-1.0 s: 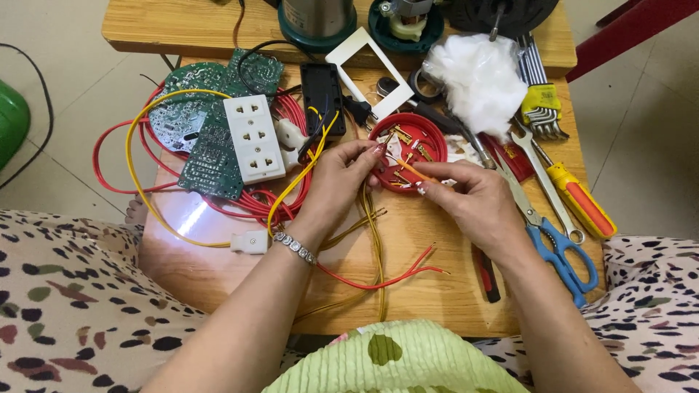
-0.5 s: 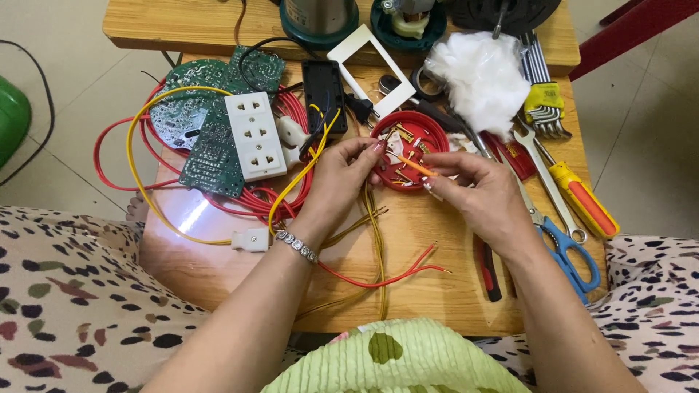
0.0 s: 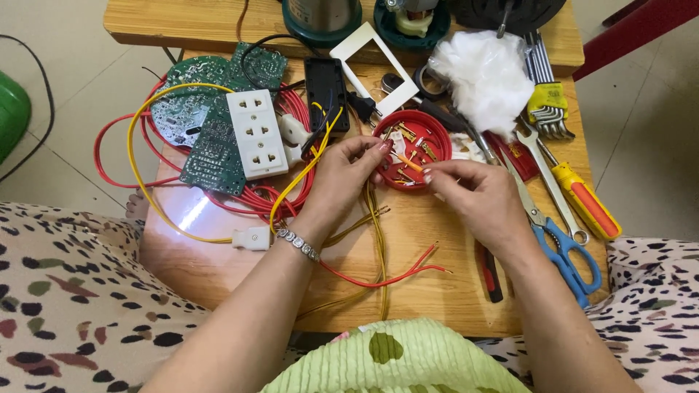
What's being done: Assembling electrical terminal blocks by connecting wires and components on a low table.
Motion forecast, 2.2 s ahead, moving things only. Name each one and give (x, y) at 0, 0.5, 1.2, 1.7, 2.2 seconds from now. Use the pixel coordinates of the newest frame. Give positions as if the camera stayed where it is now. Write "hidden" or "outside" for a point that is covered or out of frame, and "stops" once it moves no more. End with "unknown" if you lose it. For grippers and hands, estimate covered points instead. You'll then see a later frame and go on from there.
small orange screwdriver: (413, 166) (430, 169) stops

